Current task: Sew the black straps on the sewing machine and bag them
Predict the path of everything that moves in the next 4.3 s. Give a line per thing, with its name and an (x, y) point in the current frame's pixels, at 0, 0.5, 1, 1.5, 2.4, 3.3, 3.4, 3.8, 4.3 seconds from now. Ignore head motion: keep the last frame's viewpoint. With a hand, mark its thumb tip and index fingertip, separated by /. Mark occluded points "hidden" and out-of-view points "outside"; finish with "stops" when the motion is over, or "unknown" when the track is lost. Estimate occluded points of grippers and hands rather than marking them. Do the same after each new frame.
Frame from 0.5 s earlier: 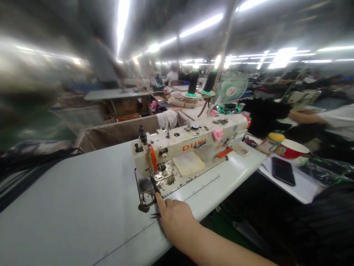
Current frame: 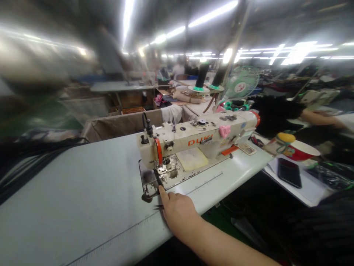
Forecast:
black strap: (158, 177) (157, 176) (140, 123) (136, 126) (136, 133) (122, 148) (118, 150) (120, 157) (139, 173)
right hand: (169, 206)/(162, 187) (170, 204)/(162, 187) (172, 202)/(163, 189) (173, 205)/(162, 194) (172, 208)/(163, 198) (171, 207)/(162, 198) (171, 207)/(162, 198) (172, 207)/(164, 201) (184, 195)/(180, 202)

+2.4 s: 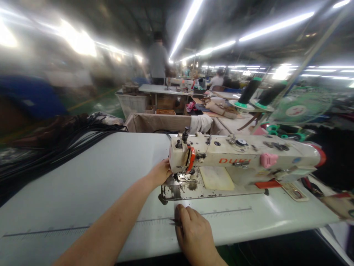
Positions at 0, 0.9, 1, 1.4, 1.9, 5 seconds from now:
thread snips: (176, 222) (176, 222) (177, 222) (177, 222) hidden outside
black strap: (168, 134) (153, 145) (149, 145) (150, 152) (160, 172) (176, 219)
left hand: (173, 168)/(179, 164) (168, 176)/(172, 176) (168, 177)/(171, 178) (170, 186)/(172, 183) (175, 202)/(178, 188) (172, 207)/(177, 203)
right hand: (184, 222)/(177, 207) (183, 220)/(177, 207) (183, 220)/(177, 207) (184, 221)/(177, 210) (201, 215)/(195, 220) outside

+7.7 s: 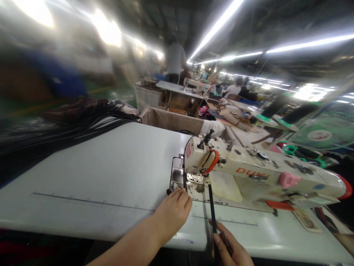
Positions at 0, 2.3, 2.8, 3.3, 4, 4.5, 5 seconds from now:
thread snips: (225, 242) (193, 219) (193, 220) (192, 218) (187, 199) (171, 193) (163, 193)
black strap: (184, 180) (181, 165) (180, 165) (180, 163) (176, 144) (163, 151) (154, 153)
black strap: (212, 209) (187, 192) (187, 193) (187, 193) (189, 186) stops
left hand: (185, 202)/(190, 199) (186, 163)/(185, 155) (183, 163)/(187, 156) (184, 161)/(187, 157) (173, 158)/(168, 162) (153, 178)/(152, 177) (139, 187)/(141, 189)
right hand: (215, 231)/(208, 220) (191, 218)/(185, 202) (191, 217)/(186, 201) (190, 215)/(186, 199) (188, 205)/(184, 207) (171, 183)/(165, 195) (161, 186)/(161, 197)

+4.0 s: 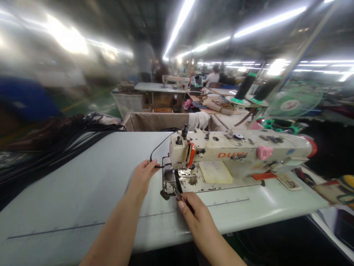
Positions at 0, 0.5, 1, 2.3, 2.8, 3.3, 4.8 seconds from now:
thread snips: (179, 195) (162, 193) (154, 196) (182, 210) (182, 209) (180, 211) (204, 207)
black strap: (159, 145) (147, 154) (137, 159) hidden hidden hidden hidden
black strap: (178, 182) (176, 180) (176, 180) (177, 175) (177, 174) (177, 178) (181, 196)
left hand: (158, 159)/(156, 164) (141, 184)/(142, 183) (127, 198)/(131, 198) unknown
right hand: (180, 201)/(177, 203) (160, 184)/(158, 196) (151, 190)/(153, 200) (186, 203)/(179, 188) (185, 203)/(179, 188) (187, 207)/(180, 190) (197, 203)/(194, 196)

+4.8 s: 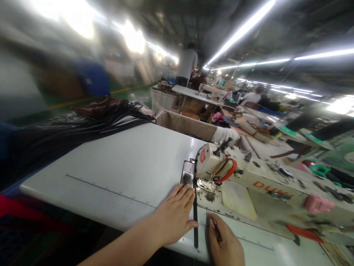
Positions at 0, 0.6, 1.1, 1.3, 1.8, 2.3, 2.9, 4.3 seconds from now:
thread snips: (217, 231) (209, 227) (210, 233) (210, 232) (210, 236) stops
black strap: (195, 207) (197, 192) (197, 183) (197, 182) (197, 182) (195, 179) (189, 144) (183, 178)
left hand: (199, 223)/(196, 193) (196, 218)/(197, 197) (191, 204)/(195, 190) (191, 201)/(195, 188) (190, 196)/(195, 187) (193, 172)/(198, 174) (189, 173)/(193, 173) (190, 208)/(194, 193)
right hand: (210, 223)/(207, 214) (212, 226)/(208, 219) (212, 229)/(207, 219) (212, 229)/(207, 218) (212, 230)/(207, 218) (211, 229)/(208, 219) (211, 231)/(207, 221) (213, 236)/(207, 224)

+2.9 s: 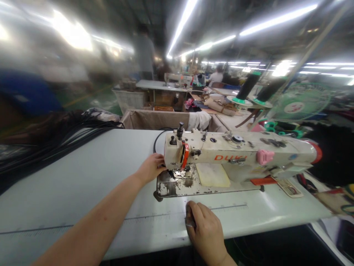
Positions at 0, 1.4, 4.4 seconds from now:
thread snips: (190, 219) (192, 219) outside
black strap: (157, 138) (156, 174) hidden
left hand: (166, 167)/(169, 166) (172, 200)/(175, 184) unknown
right hand: (193, 213)/(188, 205) (195, 217)/(188, 209) outside

